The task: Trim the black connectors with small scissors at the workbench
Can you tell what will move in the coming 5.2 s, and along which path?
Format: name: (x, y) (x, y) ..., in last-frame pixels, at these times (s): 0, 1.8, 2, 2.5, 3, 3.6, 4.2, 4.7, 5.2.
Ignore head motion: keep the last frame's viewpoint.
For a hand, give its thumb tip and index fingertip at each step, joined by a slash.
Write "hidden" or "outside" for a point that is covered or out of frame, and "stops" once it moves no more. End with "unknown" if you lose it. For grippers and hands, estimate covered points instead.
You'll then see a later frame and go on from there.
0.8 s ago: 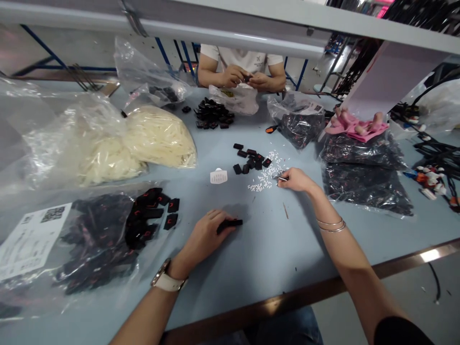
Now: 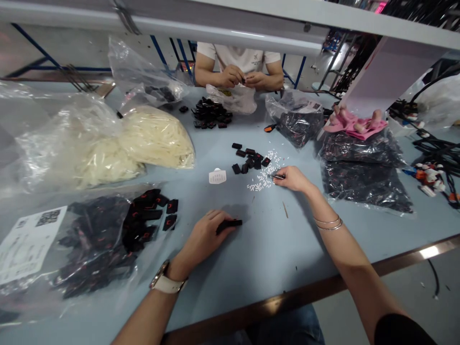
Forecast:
small metal scissors: (279, 176) hidden (276, 179) (275, 179) (276, 180) (261, 184) (245, 195) (242, 200) (244, 199)
left hand: (232, 225)/(233, 223) (232, 225)/(232, 223) (232, 225)/(232, 222) (233, 224)/(232, 222) (232, 223)/(232, 221) (229, 219)/(229, 217) (227, 215)/(229, 212) (223, 211)/(223, 216) (224, 213)/(223, 208)

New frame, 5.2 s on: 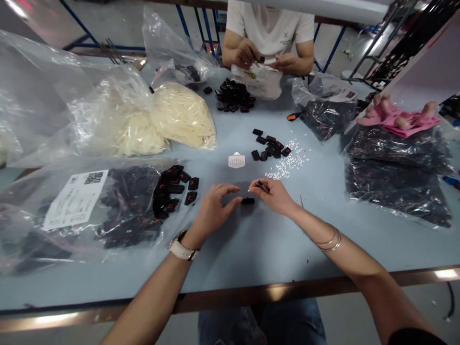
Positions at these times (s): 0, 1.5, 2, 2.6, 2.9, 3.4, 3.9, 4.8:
small metal scissors: (263, 187) (254, 200) (255, 201) (253, 207) (273, 191) (267, 195) stops
left hand: (242, 197)/(241, 193) (245, 203)/(244, 204) stops
right hand: (249, 190)/(251, 195) (251, 200)/(246, 201) (253, 201)/(245, 201) (252, 203)/(246, 203) (267, 179)/(253, 186) (261, 184)/(256, 197) (254, 189)/(253, 199) (254, 190)/(254, 200)

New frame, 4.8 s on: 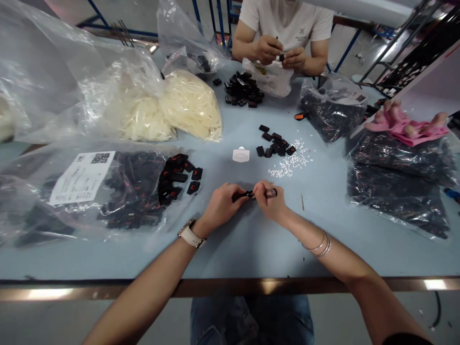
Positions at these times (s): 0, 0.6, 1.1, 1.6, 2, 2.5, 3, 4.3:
small metal scissors: (266, 194) (268, 192) (267, 195) (266, 194) (264, 191) (268, 193) (263, 194) (276, 187)
left hand: (245, 197)/(244, 197) (245, 197)/(244, 197) (245, 197)/(244, 198) (245, 197)/(245, 197) (245, 196)/(245, 197) (245, 197)/(244, 196) (245, 197)/(244, 197) (186, 164)/(173, 168)
right hand: (257, 185)/(256, 195) (260, 183)/(257, 193) (259, 186)/(256, 195) (258, 185)/(256, 196) (257, 185)/(256, 196) (260, 185)/(256, 194) (256, 188)/(255, 197) (274, 174)/(266, 188)

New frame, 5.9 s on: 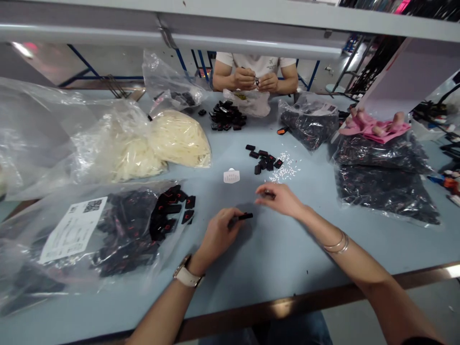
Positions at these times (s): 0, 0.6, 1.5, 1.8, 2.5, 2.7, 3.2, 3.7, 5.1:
small metal scissors: (268, 195) (274, 190) (282, 184) (261, 204) (258, 210) (257, 212) (254, 221) (253, 221) (264, 213)

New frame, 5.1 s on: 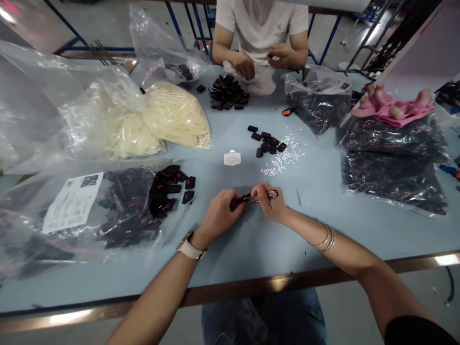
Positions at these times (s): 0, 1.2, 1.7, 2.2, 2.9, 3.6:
small metal scissors: (264, 196) (258, 201) (264, 198) (261, 196) (263, 198) (270, 187)
left hand: (242, 203)/(239, 204) (242, 203)/(239, 206) (242, 202)/(240, 204) (242, 203)/(239, 205) (243, 202)/(240, 204) (178, 179)/(193, 185)
right hand: (258, 187)/(252, 198) (246, 194)/(247, 203) (257, 187)/(252, 199) (251, 189)/(250, 200) (254, 189)/(251, 200) (268, 174)/(261, 188)

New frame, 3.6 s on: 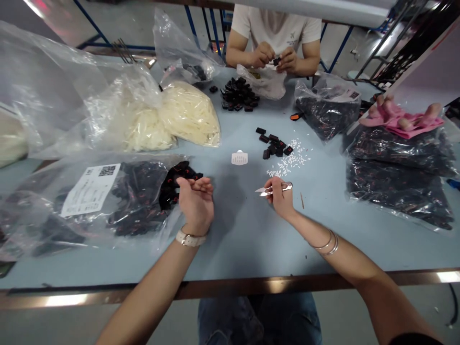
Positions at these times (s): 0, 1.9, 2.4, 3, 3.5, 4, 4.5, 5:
small metal scissors: (275, 189) (273, 187) (275, 189) (218, 167) (201, 183) (180, 186) (228, 163) (296, 139)
heap of black and red connectors: (177, 184) (177, 184) (177, 184) (177, 184) (188, 181) (176, 184) (170, 182) (170, 182)
right hand: (274, 176)/(266, 190) (270, 177)/(264, 191) (270, 179)/(264, 193) (203, 166)/(203, 168) (198, 188)/(195, 178) (176, 192)/(173, 185) (219, 160)/(220, 160) (288, 134)/(290, 135)

